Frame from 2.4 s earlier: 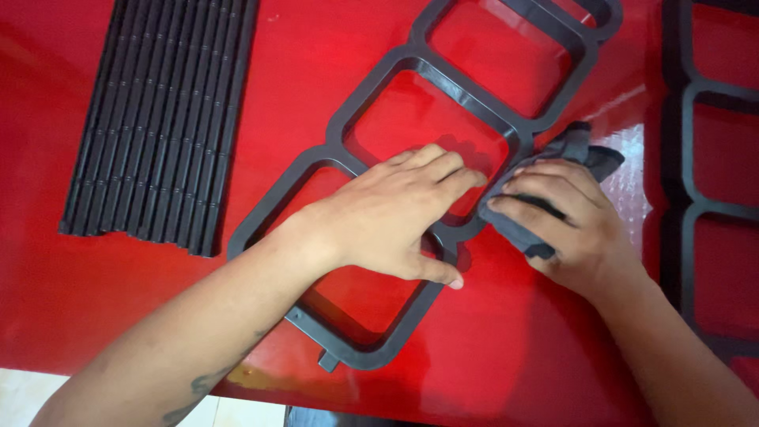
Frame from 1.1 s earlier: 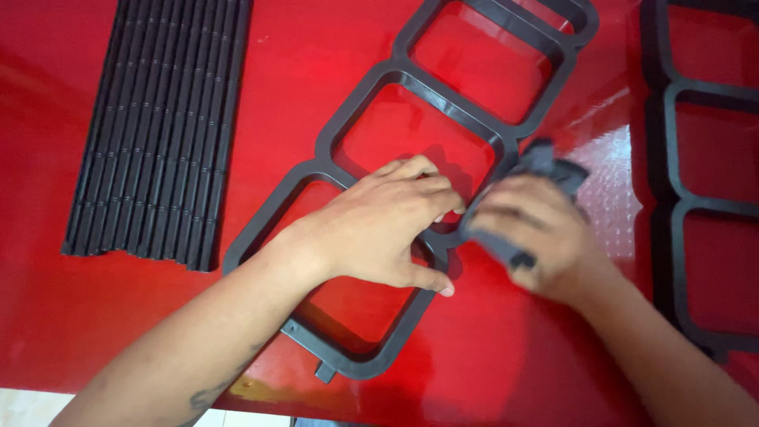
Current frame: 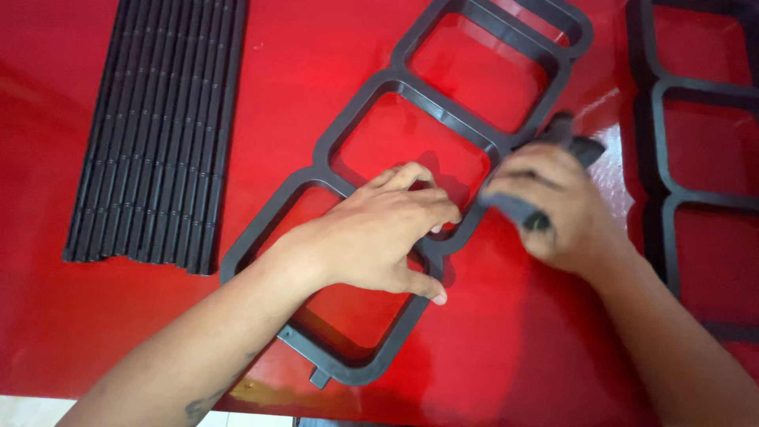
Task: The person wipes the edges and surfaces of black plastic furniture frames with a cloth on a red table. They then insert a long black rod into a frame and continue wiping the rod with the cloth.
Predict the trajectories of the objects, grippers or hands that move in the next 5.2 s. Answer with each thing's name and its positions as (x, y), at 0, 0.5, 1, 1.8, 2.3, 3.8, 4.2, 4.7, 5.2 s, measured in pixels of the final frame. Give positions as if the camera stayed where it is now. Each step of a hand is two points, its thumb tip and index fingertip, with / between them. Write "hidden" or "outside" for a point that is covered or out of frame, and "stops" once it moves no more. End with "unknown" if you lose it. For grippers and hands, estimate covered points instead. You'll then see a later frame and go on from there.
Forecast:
gray cloth with yellow patch: (543, 176) (550, 166) (573, 151) (549, 157) (516, 135) (470, 116) (477, 116) (479, 119) (482, 101)
black plastic rack frame: (415, 152) (416, 155) (427, 176) (445, 181) (422, 177) (428, 241) (434, 240) (437, 237) (433, 233)
left hand: (434, 306)/(450, 228) (435, 306)/(449, 227) (481, 309)/(474, 217) (460, 242)/(477, 124) (379, 131)/(377, 77) (407, 176)/(403, 130) (409, 176)/(408, 128) (411, 176)/(411, 123) (417, 175)/(421, 107)
right hand: (520, 221)/(490, 192) (508, 194)/(497, 168) (551, 153)/(556, 131) (541, 174)/(513, 145) (494, 147)/(479, 125) (453, 150)/(431, 130) (469, 142)/(444, 129) (483, 149)/(444, 133) (484, 124)/(450, 102)

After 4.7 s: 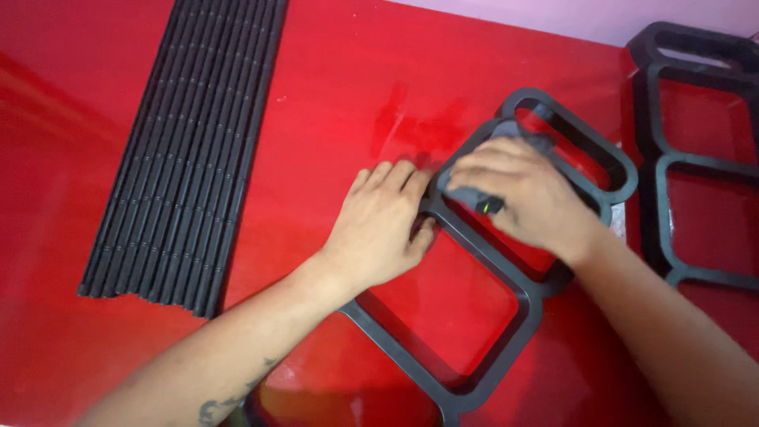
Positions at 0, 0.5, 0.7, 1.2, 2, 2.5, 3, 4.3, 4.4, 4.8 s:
gray cloth with yellow patch: (492, 174) (495, 157) (501, 142) (493, 154) (533, 120) (520, 121) (539, 116) (522, 126) (506, 134) (510, 132)
left hand: (424, 227)/(425, 177) (430, 227)/(435, 163) (429, 227)/(438, 166) (430, 226)/(442, 168) (431, 225)/(441, 162) (431, 225)/(440, 157) (433, 226)/(442, 159) (434, 225)/(439, 154) stops
right hand: (495, 202)/(457, 186) (497, 178)/(464, 158) (508, 154)/(480, 128) (494, 171)/(465, 146) (526, 135)/(498, 113) (514, 151)/(479, 124) (530, 134)/(506, 104) (508, 147)/(480, 127) (502, 166)/(470, 147) (502, 164)/(468, 142)

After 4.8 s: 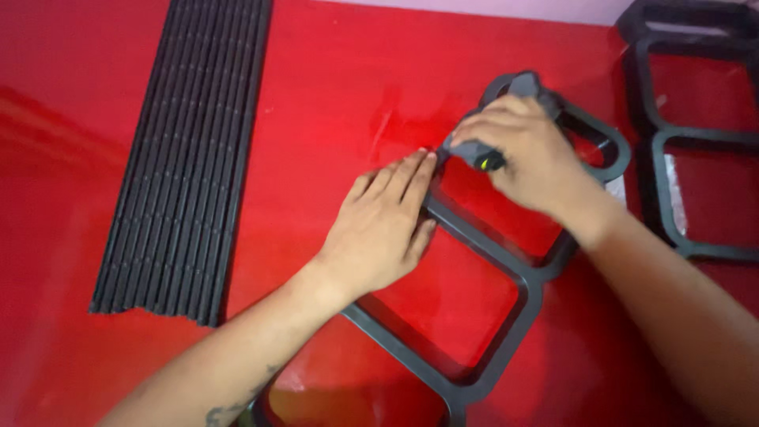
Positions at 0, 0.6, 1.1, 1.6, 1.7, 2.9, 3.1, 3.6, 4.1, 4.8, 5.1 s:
gray cloth with yellow patch: (498, 130) (515, 125) (481, 149) (576, 95) (558, 109) (633, 182) (630, 275) outside outside outside outside
black plastic rack frame: (444, 285) (445, 286) (439, 283) (443, 282) (443, 282) (457, 277) (413, 288) (398, 309) (390, 238) (408, 205) (440, 192)
black plastic rack frame: (721, 187) (721, 187) (721, 187) (721, 187) (721, 187) (721, 187) (721, 187) (721, 187) (721, 187) (638, 268) (622, 254)
left hand: (429, 225)/(425, 154) (431, 224)/(417, 153) (427, 226)/(419, 150) (441, 209)/(437, 149) (465, 194)/(461, 124) (514, 150)/(510, 89) (504, 342)/(467, 265) (433, 367)/(427, 352) (458, 290)/(440, 270) (467, 256)/(477, 211) (550, 333)/(559, 273)
right hand: (494, 162)/(456, 143) (500, 134)/(473, 123) (483, 166)/(445, 151) (568, 118)/(534, 96) (556, 124)/(521, 99) (629, 170)/(607, 153) (613, 241)/(604, 217) (545, 374)/(560, 352) (544, 368)/(561, 354) (502, 404)/(519, 381) outside/(683, 400)

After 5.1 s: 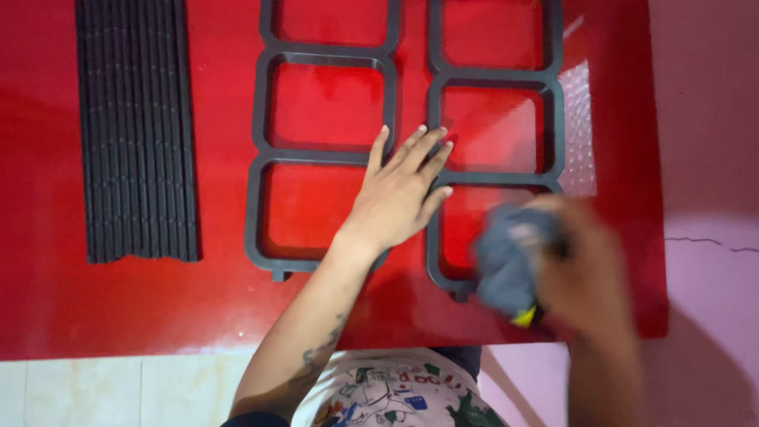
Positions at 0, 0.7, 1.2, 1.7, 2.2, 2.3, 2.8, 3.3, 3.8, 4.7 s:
gray cloth with yellow patch: (515, 261) (496, 125) (475, 132) (481, 128) (478, 120) (480, 119) (485, 104) (546, 59) (549, 58) (600, 93)
black plastic rack frame: (496, 119) (505, 99) (506, 99) (514, 103) (502, 123) (502, 127) (511, 121) (510, 116) (512, 110) (503, 115)
left hand: (443, 191)/(443, 142) (455, 170)/(434, 109) (456, 181)/(433, 105) (466, 198)/(423, 101) (465, 185)/(430, 122) (460, 176)/(434, 127) (460, 173)/(445, 131) (460, 167)/(452, 115) (463, 164)/(454, 117) (465, 138)/(483, 52)
right hand: (519, 232)/(530, 211) (483, 160)/(467, 134) (481, 167)/(448, 146) (484, 162)/(454, 140) (476, 140)/(449, 119) (472, 137)/(449, 116) (493, 115)/(463, 92) (516, 95)/(492, 58) (522, 92)/(497, 56) (590, 107)/(569, 68)

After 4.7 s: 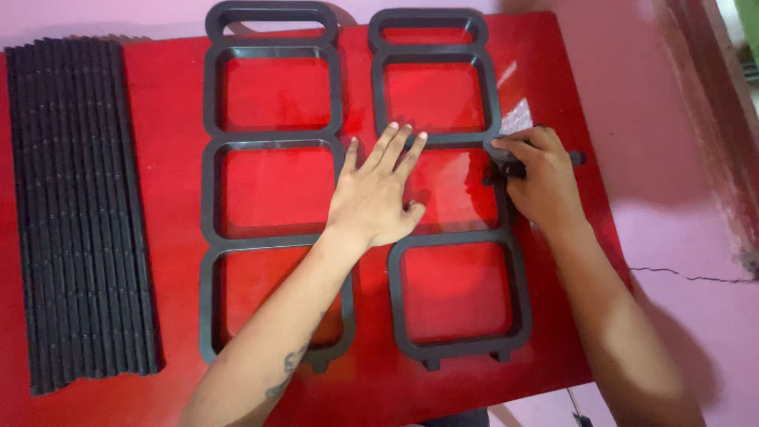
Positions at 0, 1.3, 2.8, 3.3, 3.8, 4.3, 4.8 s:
gray cloth with yellow patch: (522, 159) (536, 212) (511, 219) (458, 233) (427, 231) (427, 239) (423, 249)
black plastic rack frame: (446, 180) (447, 177) (422, 167) (434, 174) stops
left hand: (414, 207)/(418, 134) (438, 207)/(419, 127) (405, 240)/(404, 174) (402, 268)/(391, 214) (402, 281)/(387, 205) (404, 295)/(387, 208) (403, 298)/(388, 210)
right hand: (516, 170)/(492, 141) (541, 223)/(511, 195) (500, 237)/(483, 210) (442, 260)/(418, 233) (422, 259)/(394, 231) (416, 268)/(391, 245) (416, 284)/(389, 264)

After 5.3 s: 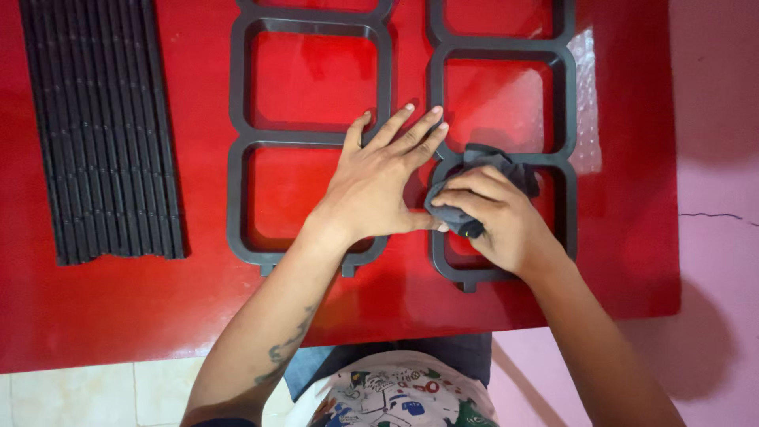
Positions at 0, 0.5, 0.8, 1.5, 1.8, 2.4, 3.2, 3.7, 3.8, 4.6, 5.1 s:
gray cloth with yellow patch: (477, 190) (471, 206) (472, 170) (476, 239) (471, 193) (474, 233) (544, 239) (562, 252) (588, 252) (600, 261) (586, 172)
black plastic rack frame: (502, 95) (502, 92) (506, 91) (505, 84) (501, 86) (503, 80) (505, 68) (511, 77) (507, 78) (497, 78) (492, 77)
left hand: (436, 234)/(439, 127) (430, 241)/(440, 127) (421, 170)/(445, 124) (443, 178)/(441, 120) (441, 172)/(444, 118) (445, 198)/(441, 111) (439, 188)/(438, 99) (492, 247)/(488, 187) (499, 259)/(488, 193) (534, 287)/(535, 257) (521, 246)/(525, 216)
right hand: (464, 227)/(437, 197) (467, 239)/(439, 206) (467, 182)/(448, 149) (473, 262)/(446, 231) (469, 209)/(440, 180) (468, 261)/(436, 236) (524, 280)/(500, 252) (519, 282)/(511, 261) (548, 280)/(538, 259) (567, 287)/(564, 261) (568, 182)/(565, 153)

